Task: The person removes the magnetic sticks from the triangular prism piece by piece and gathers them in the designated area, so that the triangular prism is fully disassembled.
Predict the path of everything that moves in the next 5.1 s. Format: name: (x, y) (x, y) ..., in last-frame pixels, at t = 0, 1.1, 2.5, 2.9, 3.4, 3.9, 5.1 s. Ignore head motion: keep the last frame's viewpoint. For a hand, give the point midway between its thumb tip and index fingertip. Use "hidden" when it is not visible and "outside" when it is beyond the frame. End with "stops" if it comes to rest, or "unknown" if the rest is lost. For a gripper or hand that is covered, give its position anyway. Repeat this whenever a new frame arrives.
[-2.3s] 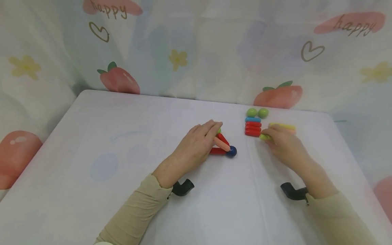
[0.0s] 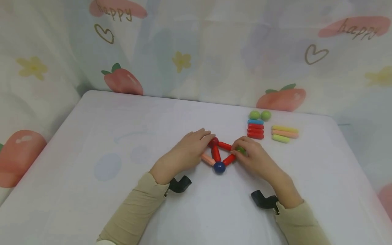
green magnetic ball: (240, 150) (240, 155) (243, 144) (244, 132) (239, 119) (232, 111) (232, 114)
left hand: (216, 145) (234, 156) (234, 157) unknown
right hand: (238, 153) (242, 157) (245, 145) (247, 134) (242, 121) (236, 114) (243, 118)

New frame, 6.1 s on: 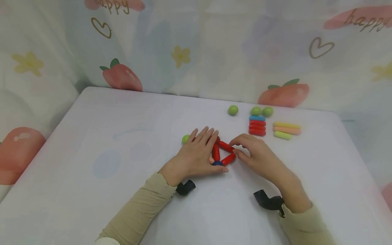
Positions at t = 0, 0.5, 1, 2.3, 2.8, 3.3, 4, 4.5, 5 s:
short lime magnetic stick: (282, 135) (282, 135) (282, 135) (282, 135) (282, 135) (283, 136) (283, 136) (279, 139) (259, 143)
short red magnetic stick: (228, 159) (227, 161) (228, 161) (256, 139) stops
right hand: (238, 150) (231, 163) (229, 166) (257, 141) (260, 138) (267, 136) (286, 136) (278, 137) (260, 144)

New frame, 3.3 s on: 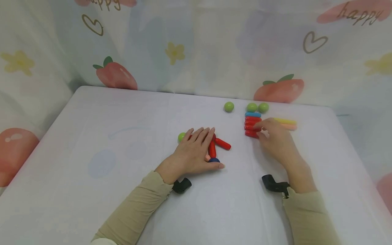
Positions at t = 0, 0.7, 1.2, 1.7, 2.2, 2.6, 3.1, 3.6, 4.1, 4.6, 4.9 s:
short lime magnetic stick: (279, 131) (279, 131) (274, 134) (254, 139) stops
short red magnetic stick: (223, 144) (223, 144) (223, 144) (223, 144) (223, 144) (222, 143) (222, 143) (222, 145) (239, 139) (253, 140) (252, 143)
right hand: (263, 132) (282, 131) (274, 133) (256, 140) (251, 138) (230, 144) (227, 144) (228, 145) (245, 141) (257, 142) (256, 143)

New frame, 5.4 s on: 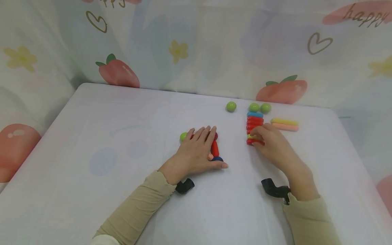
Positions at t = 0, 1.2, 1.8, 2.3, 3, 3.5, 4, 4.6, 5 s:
dark blue magnetic ball: (217, 159) (221, 158) (227, 158) (233, 143) (241, 113) (243, 98) (241, 96) (241, 102) (242, 104)
right hand: (258, 142) (224, 160) (228, 161) (236, 147) (244, 116) (246, 100) (245, 99) (246, 100) (250, 99)

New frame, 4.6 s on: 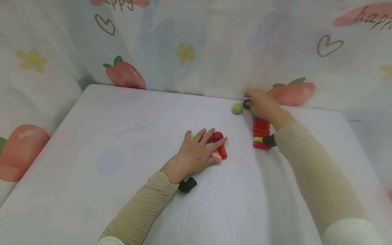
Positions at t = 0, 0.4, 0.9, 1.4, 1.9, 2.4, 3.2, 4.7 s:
short red magnetic stick: (222, 152) (222, 151) (222, 150) (224, 149) (225, 150) (224, 147) (227, 150) (262, 146)
right hand: (252, 103) (257, 101) (261, 108) (255, 127) (235, 145) (229, 149) (231, 150) (266, 147)

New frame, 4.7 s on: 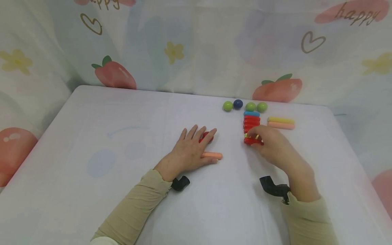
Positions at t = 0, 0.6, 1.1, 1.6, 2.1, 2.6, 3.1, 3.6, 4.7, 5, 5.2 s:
red magnetic ball: hidden (207, 137) (209, 138) (220, 142) (224, 144) (225, 144) (225, 146) (225, 147) (230, 148) (229, 148) (232, 145)
short red magnetic stick: (252, 141) (250, 145) (253, 146) (256, 147) (259, 147) (259, 147) (259, 147) (259, 147) hidden hidden hidden
long peach magnetic stick: hidden (211, 155) (211, 156) (214, 159) (216, 161) (217, 161) stops
right hand: (256, 142) (254, 146) (249, 142) (237, 144) (229, 146) (227, 146) (226, 148) (227, 149) (232, 150) (232, 150) (235, 147)

